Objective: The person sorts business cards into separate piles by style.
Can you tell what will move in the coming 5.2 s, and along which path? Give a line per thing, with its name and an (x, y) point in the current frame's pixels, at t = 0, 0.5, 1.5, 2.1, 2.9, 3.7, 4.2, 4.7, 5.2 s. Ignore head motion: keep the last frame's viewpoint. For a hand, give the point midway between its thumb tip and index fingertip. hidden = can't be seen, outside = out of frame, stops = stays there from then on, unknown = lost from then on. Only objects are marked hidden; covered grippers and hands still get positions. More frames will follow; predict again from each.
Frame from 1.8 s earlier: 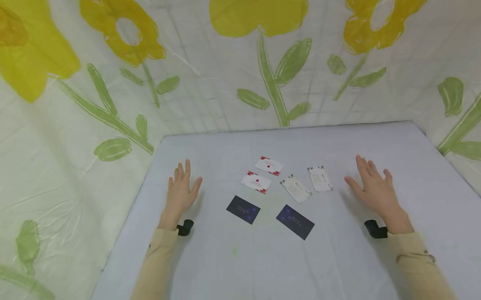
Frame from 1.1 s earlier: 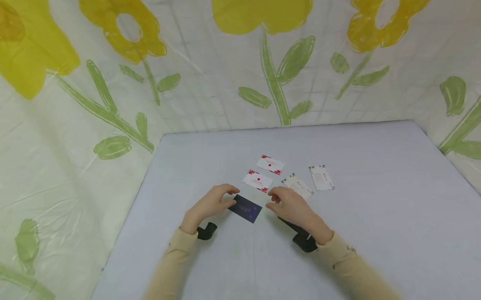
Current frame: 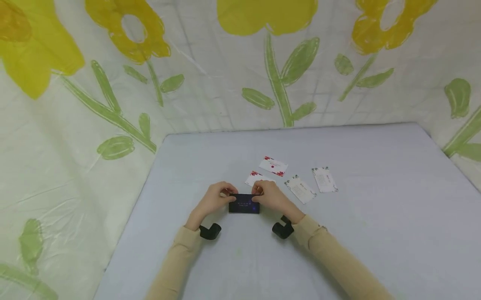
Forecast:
dark navy business card: hidden hidden (303, 223) (303, 222) (258, 197) (242, 200) stops
left hand: (234, 196) (232, 196) (293, 214) (292, 218) (245, 191) (230, 197) (231, 198) (237, 188) (290, 182)
right hand: (250, 198) (249, 197) (307, 219) (307, 229) (263, 193) (247, 196) (249, 198) (271, 177) (306, 193)

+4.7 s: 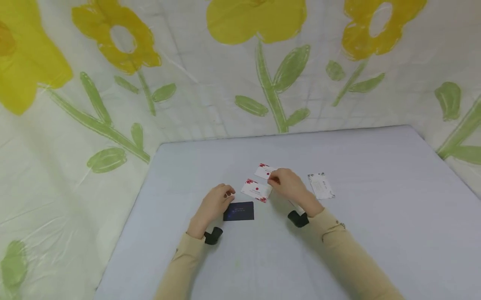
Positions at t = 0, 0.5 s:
left hand: (232, 197) (286, 189)
right hand: (266, 185) (302, 199)

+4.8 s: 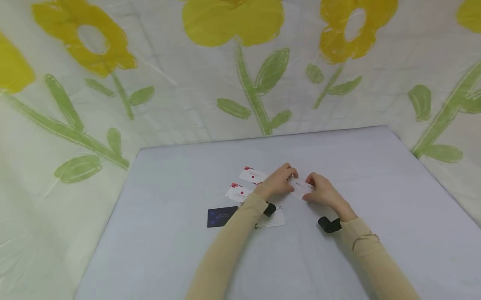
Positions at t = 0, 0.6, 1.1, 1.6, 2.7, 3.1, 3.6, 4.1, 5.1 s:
white card with green leaves: (301, 188) (273, 204) (265, 218) (262, 218) (253, 224) stops
white card with red flowers: (239, 193) (239, 193) (239, 193) (239, 193) (234, 193) (234, 194) (264, 189) (304, 206) (293, 208)
left hand: (292, 183) (265, 195) (256, 210) (254, 212) (233, 190) (234, 190) (263, 183) (295, 200) (280, 183)
right hand: (302, 190) (281, 196) (274, 208) (273, 210) (243, 200) (244, 197) (275, 183) (309, 198) (296, 185)

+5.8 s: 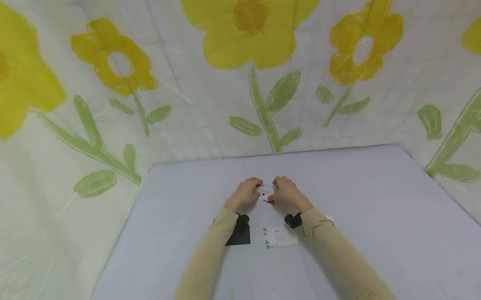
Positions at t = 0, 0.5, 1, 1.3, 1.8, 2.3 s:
white card with red flowers: (265, 193) (266, 195) (275, 199) (291, 200) (317, 218) (320, 223)
left hand: (257, 187) (259, 191) (267, 194) (280, 193) (303, 211) (305, 217)
right hand: (269, 193) (269, 197) (279, 196) (297, 194) (321, 211) (323, 216)

